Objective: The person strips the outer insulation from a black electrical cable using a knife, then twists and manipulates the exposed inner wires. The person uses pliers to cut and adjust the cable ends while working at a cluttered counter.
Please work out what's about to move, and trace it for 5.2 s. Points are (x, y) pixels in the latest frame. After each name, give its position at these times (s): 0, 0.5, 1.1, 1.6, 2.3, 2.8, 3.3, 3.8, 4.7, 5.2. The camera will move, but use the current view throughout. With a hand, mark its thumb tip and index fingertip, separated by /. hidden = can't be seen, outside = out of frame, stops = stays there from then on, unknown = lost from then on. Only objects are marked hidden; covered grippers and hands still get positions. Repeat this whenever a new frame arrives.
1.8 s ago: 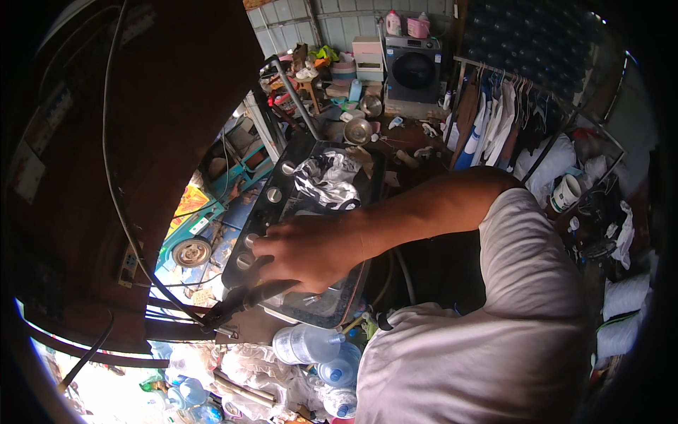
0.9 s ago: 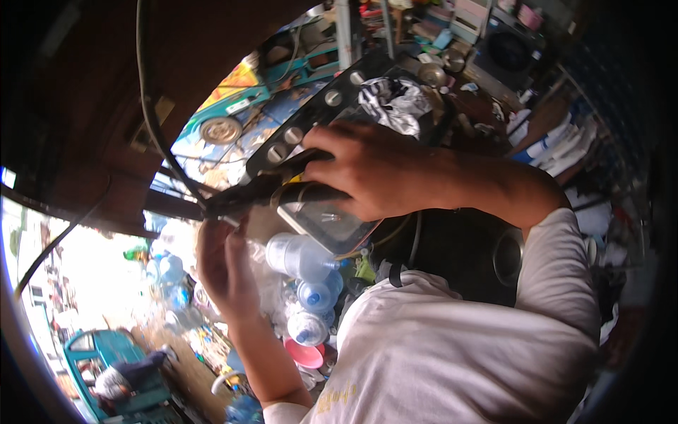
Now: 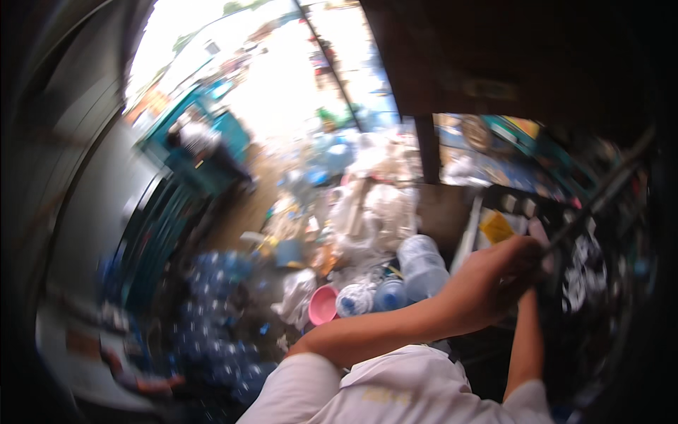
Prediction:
black-handled crimping pliers: hidden hidden hidden hidden hidden (527, 281) (527, 281) (519, 275) (512, 331) (495, 315)
black cable with metal lug: (577, 217) (610, 143) (617, 140) (612, 165) (590, 153) (573, 128) (549, 105) (555, 125) (545, 91) (549, 103)
left hand: (528, 276)/(540, 247) (607, 172)/(599, 185) (608, 124)/(618, 183) (611, 143)/(617, 214) (586, 133)/(576, 182) (582, 126)/(567, 180) (570, 127)/(562, 176) (568, 140)/(563, 195) (571, 107)/(562, 169) (566, 114)/(559, 169)
right hand: (520, 247)/(529, 241) (538, 240)/(546, 225) (571, 247)/(554, 261) (574, 276)/(560, 313) (557, 250)/(536, 271) (545, 267)/(530, 297) (532, 263)/(526, 264) (504, 278)/(511, 277) (505, 374)/(488, 384) (476, 352)/(471, 358)

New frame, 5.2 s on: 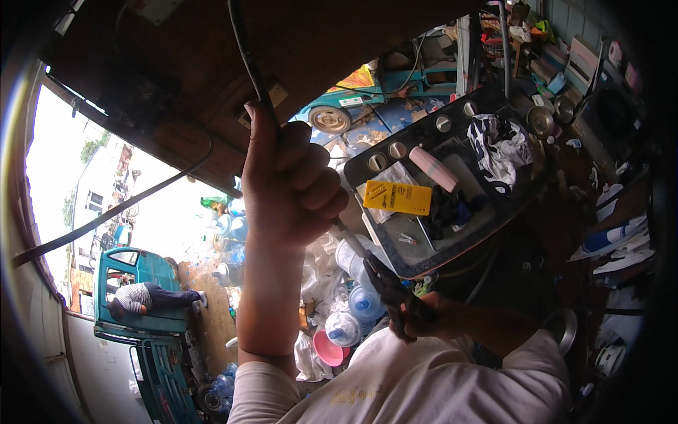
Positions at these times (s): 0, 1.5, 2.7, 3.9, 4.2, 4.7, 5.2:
black-handled crimping pliers: (391, 290) (381, 294) (394, 299) (388, 304) (387, 299) (378, 283) (388, 241)
black cable with metal lug: (263, 98) (252, 92) (238, 96) (227, 93) (235, 94) (248, 93) (248, 81)
left hand: (255, 107)/(276, 167) (243, 103)/(268, 155) (221, 107)/(249, 162) (214, 102)/(240, 156) (218, 104)/(245, 160) (233, 102)/(260, 152) (238, 92)/(264, 138)
right hand: (401, 330)/(406, 334) (407, 335)/(387, 340) (434, 307)/(414, 342) (426, 303)/(412, 338) (425, 309)/(411, 343) (380, 318)/(379, 314) (389, 280)/(399, 266)

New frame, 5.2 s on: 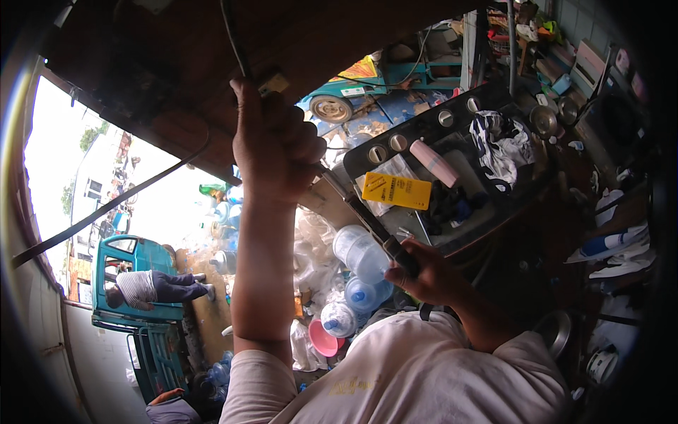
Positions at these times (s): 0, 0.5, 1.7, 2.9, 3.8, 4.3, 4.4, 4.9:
black-handled crimping pliers: (386, 237) (380, 287) (384, 289) (383, 262) (387, 278) (369, 262) (379, 231) (391, 226)
black cable with metal lug: (246, 72) (228, 79) (240, 83) (234, 75) (245, 83) (249, 79) (256, 79) (262, 90)
left hand: (235, 83)/(262, 131) (212, 83)/(238, 136) (225, 91)/(253, 148) (221, 79)/(247, 125) (228, 86)/(251, 139) (237, 85)/(257, 135) (244, 87)/(262, 134) (248, 105)/(291, 116)
right hand: (385, 277)/(396, 262) (426, 295)/(402, 329) (421, 297)/(403, 352) (404, 295)/(381, 301) (429, 280)/(393, 329) (378, 297)/(375, 293) (388, 261)/(398, 251) (395, 262)/(407, 252)

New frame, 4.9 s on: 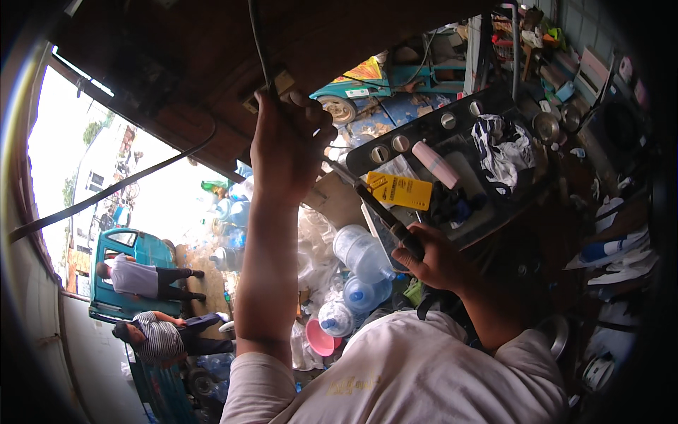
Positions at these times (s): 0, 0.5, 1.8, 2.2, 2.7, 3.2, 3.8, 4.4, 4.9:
black-handled crimping pliers: (391, 222) (387, 248) (555, 232) (527, 203) (508, 176) (527, 188) (498, 276) (473, 271) (471, 266)
black cable with metal lug: (269, 83) (285, 119) (560, 171) (528, 151) (492, 147) (495, 148) (528, 178) (529, 178) (522, 174)
left hand: (255, 97)/(296, 108) (305, 181)/(340, 181) (478, 265)/(490, 236) (478, 246)/(472, 260) (446, 226)/(463, 247) (449, 251)/(460, 241) (446, 260)/(446, 245) (435, 262)/(438, 249) (433, 251)/(436, 233)
right hand: (393, 257)/(406, 248) (382, 276)/(390, 262) (507, 261)/(522, 239) (487, 227)/(495, 220) (465, 215)/(468, 193) (490, 237)/(492, 212) (510, 309)/(504, 276) (488, 312)/(484, 274) (492, 301)/(485, 270)

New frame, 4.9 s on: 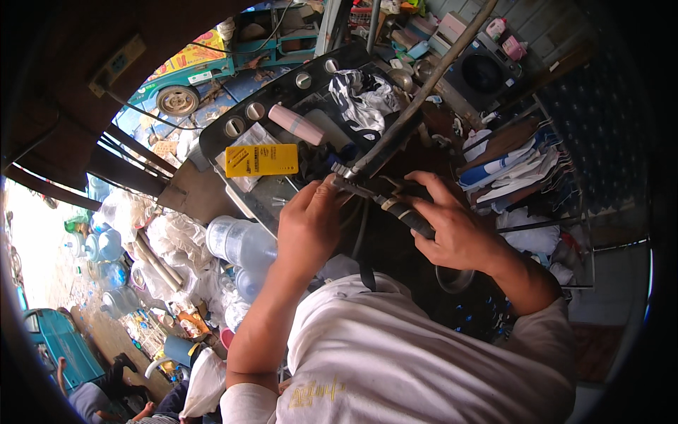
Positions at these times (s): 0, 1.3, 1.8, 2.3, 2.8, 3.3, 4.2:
black-handled crimping pliers: (386, 201) (323, 146) (296, 135) (298, 129) (318, 151) (311, 180) (336, 189)
black cable with metal lug: (421, 95) (369, 57) (339, 58) (333, 60) (364, 46) (370, 36) (393, 52)
left hand: (337, 199)/(337, 176) (347, 128)/(351, 126) (329, 123)/(335, 126) (324, 120)/(333, 126) (267, 149)/(273, 134) (257, 181)/(252, 168) (280, 186)/(275, 178)
right hand: (423, 228)/(404, 199) (353, 181)/(359, 147) (332, 176)/(338, 136) (329, 172)/(333, 139) (360, 190)/(364, 142) (357, 218)/(354, 153) (374, 221)/(366, 173)

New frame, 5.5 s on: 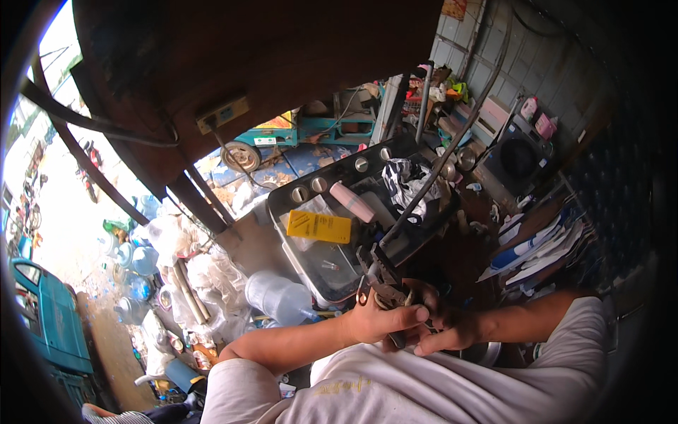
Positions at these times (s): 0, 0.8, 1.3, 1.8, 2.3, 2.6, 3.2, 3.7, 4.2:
black-handled crimping pliers: (390, 295) (393, 286) (365, 264) (383, 257) (380, 251) (379, 254) (388, 303) (396, 299) (404, 304)
black cable with metal lug: (450, 148) (456, 146) (439, 143) (434, 152) (431, 151) (432, 155) (455, 146) (463, 150) (476, 159)
left hand: (422, 313)/(423, 315) (421, 303)/(422, 300) (322, 245)/(329, 230) (326, 238)/(339, 223) (326, 237)/(335, 224) (347, 264)/(346, 226) (402, 346)/(426, 330) (414, 330)/(410, 334) (425, 338)/(423, 341)
right hand: (416, 349)/(389, 285) (410, 340)/(389, 310) (379, 302)/(373, 274) (397, 297)/(388, 264) (391, 296)/(379, 270) (389, 301)/(383, 288) (406, 352)/(374, 304) (397, 362)/(376, 298) (396, 368)/(380, 304)

